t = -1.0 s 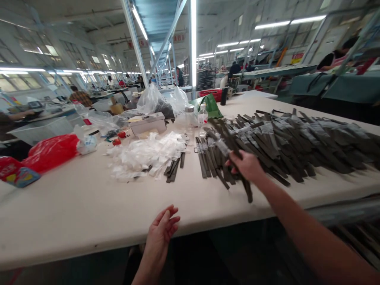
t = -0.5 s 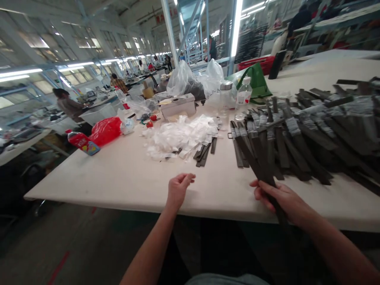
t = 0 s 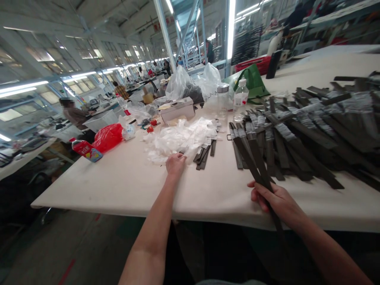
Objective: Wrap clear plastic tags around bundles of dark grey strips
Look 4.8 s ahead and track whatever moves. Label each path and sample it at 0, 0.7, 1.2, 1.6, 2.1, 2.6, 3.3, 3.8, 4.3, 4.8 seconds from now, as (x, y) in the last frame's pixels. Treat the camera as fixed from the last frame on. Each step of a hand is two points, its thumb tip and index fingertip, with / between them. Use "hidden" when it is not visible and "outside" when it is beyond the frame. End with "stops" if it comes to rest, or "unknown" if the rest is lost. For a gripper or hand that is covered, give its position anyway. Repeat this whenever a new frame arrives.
bunch of dark grey strips: (261, 176) (259, 174) (295, 166) (302, 168) (300, 147) (208, 180) (230, 187) (252, 235) (242, 240) (241, 239)
clear plastic tag: (181, 154) (185, 172) (183, 194) (187, 195) (197, 207) (209, 218) (197, 202) (198, 191) (200, 191) (201, 190)
left hand: (185, 157)/(184, 157) (185, 168)/(184, 170) (185, 186)/(184, 186) (188, 198)/(186, 194) (199, 200)/(196, 191) (211, 221)/(210, 209) (195, 200)/(195, 201) (194, 188)/(194, 192) (195, 187)/(196, 189) (198, 189)/(198, 187)
right hand: (254, 183)/(250, 187) (253, 183)/(249, 186) (300, 168)/(294, 161) (297, 168)/(301, 170) (272, 151)/(265, 160) (207, 199)/(212, 201) (234, 193)/(224, 204) (257, 244)/(260, 257) (255, 256)/(250, 252) (254, 256)/(248, 252)

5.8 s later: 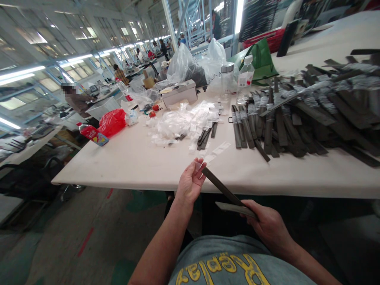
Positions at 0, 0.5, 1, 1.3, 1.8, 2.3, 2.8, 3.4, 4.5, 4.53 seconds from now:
bunch of dark grey strips: (233, 199) (234, 200) (232, 200) (230, 199) (229, 198) (219, 185) (216, 185) (221, 182) (232, 160) (232, 158)
clear plastic tag: (199, 165) (199, 165) (198, 166) (198, 167) (197, 168) (204, 167) (212, 180) (221, 180) hidden hidden
clear plastic tag: (217, 152) (217, 152) (217, 152) (217, 152) (217, 152) (217, 152) (217, 152) (217, 152) (219, 166) (220, 165)
left hand: (194, 162)/(196, 160) (194, 162)/(196, 162) (193, 163)/(196, 163) (196, 164)/(199, 164) (197, 164)/(199, 165) (206, 166)/(209, 163) (203, 167)/(207, 166) (217, 177)/(221, 178) (213, 169)/(211, 172) (214, 171)/(212, 174)
right hand: (246, 212)/(239, 208) (245, 211)/(238, 207) (243, 208)/(237, 206) (240, 207)/(236, 204) (236, 205)/(233, 203) (226, 192)/(226, 197) (224, 194)/(223, 197) (230, 191)/(229, 196) (226, 159)/(221, 171) (225, 158)/(222, 170)

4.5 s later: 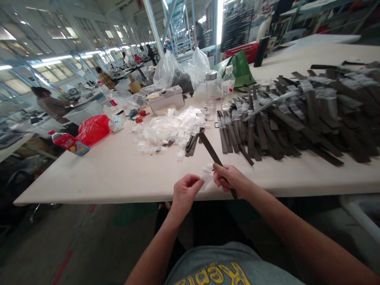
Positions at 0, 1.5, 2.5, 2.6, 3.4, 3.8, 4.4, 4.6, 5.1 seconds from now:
bunch of dark grey strips: (218, 165) (188, 155) (178, 145) (177, 142) (228, 195) (224, 200) (227, 200) (226, 203) (226, 199)
clear plastic tag: (207, 174) (180, 175) (176, 168) (176, 169) (174, 172) (181, 172) (182, 173) (181, 173) (181, 170)
left hand: (202, 179)/(200, 182) (189, 195)/(193, 189) (189, 186)/(191, 182) (188, 185)/(192, 184) (189, 169)/(189, 172) (195, 170)/(194, 172) stops
right hand: (211, 166)/(210, 178) (180, 159)/(181, 162) (168, 150)/(170, 152) (168, 148)/(170, 150) (231, 201)/(234, 210) (226, 205)/(228, 211) (226, 203)/(229, 212) (227, 207)/(229, 215) (227, 204)/(229, 210)

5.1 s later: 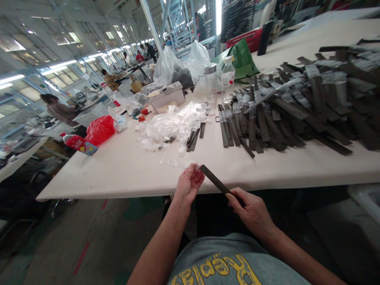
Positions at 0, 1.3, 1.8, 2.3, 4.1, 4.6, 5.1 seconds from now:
bunch of dark grey strips: (226, 191) (223, 192) (209, 183) (204, 177) (316, 79) hidden hidden
clear plastic tag: (180, 164) (184, 163) (196, 169) (196, 169) hidden hidden hidden
left hand: (193, 164)/(195, 166) (195, 164)/(197, 167) (196, 167)/(198, 167) (193, 165)/(195, 163) (197, 173)/(198, 168) stops
right hand: (228, 195)/(230, 201) (227, 197)/(228, 202) (216, 193)/(216, 197) (214, 189)/(215, 198) (305, 70)/(310, 70) (286, 85)/(285, 82) (353, 6)/outside

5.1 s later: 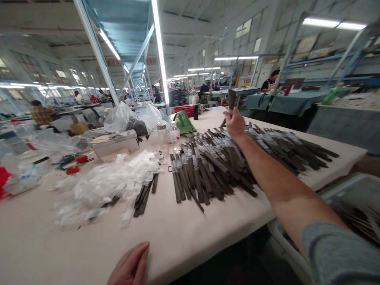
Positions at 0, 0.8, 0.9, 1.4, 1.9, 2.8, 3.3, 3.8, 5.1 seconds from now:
bunch of dark grey strips: (142, 199) (139, 198) (138, 199) (164, 199) (166, 204) (168, 198) (169, 196) (176, 205) (188, 283)
clear plastic tag: hidden hidden hidden hidden (146, 190) (147, 220) (122, 234) (123, 237) (122, 239)
left hand: (147, 254)/(149, 243) (146, 248)/(152, 241) (146, 248)/(152, 240) (147, 250)/(152, 242) (147, 249)/(152, 242) (143, 246)/(148, 247) (132, 246)/(133, 246) (130, 243)/(134, 241) (123, 248)/(129, 244)
right hand: (228, 114)/(229, 110) (145, 181)/(143, 182) (139, 185)/(141, 185) (160, 187)/(162, 186) (142, 187)/(151, 191) (158, 202)/(161, 205) (162, 183)/(166, 178) (171, 194)/(168, 202) outside

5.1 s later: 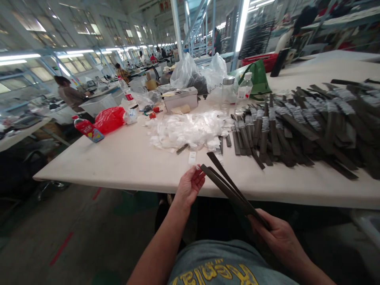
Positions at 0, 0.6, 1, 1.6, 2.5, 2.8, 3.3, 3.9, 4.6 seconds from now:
bunch of dark grey strips: (242, 202) (225, 182) (223, 179) (226, 178) (232, 174) (263, 184) (268, 210) (250, 208) (232, 192)
clear plastic tag: (194, 162) (206, 182) (209, 188) (216, 192) (213, 183) (206, 170) (204, 167) (203, 172) (222, 186)
left hand: (195, 166)/(198, 166) (210, 193)/(214, 195) (210, 194)/(214, 198) (210, 193)/(213, 196) (215, 186)/(213, 190) (204, 167)/(203, 171) (201, 165)/(200, 168) (207, 170)/(204, 174) (218, 176)/(221, 176)
right hand: (248, 219)/(254, 230) (215, 179)/(208, 186) (214, 176)/(211, 186) (214, 180)/(215, 185) (227, 178)/(222, 180) (250, 184)/(252, 194) (263, 214)/(267, 224) (254, 216)/(248, 209) (229, 192)/(229, 200)

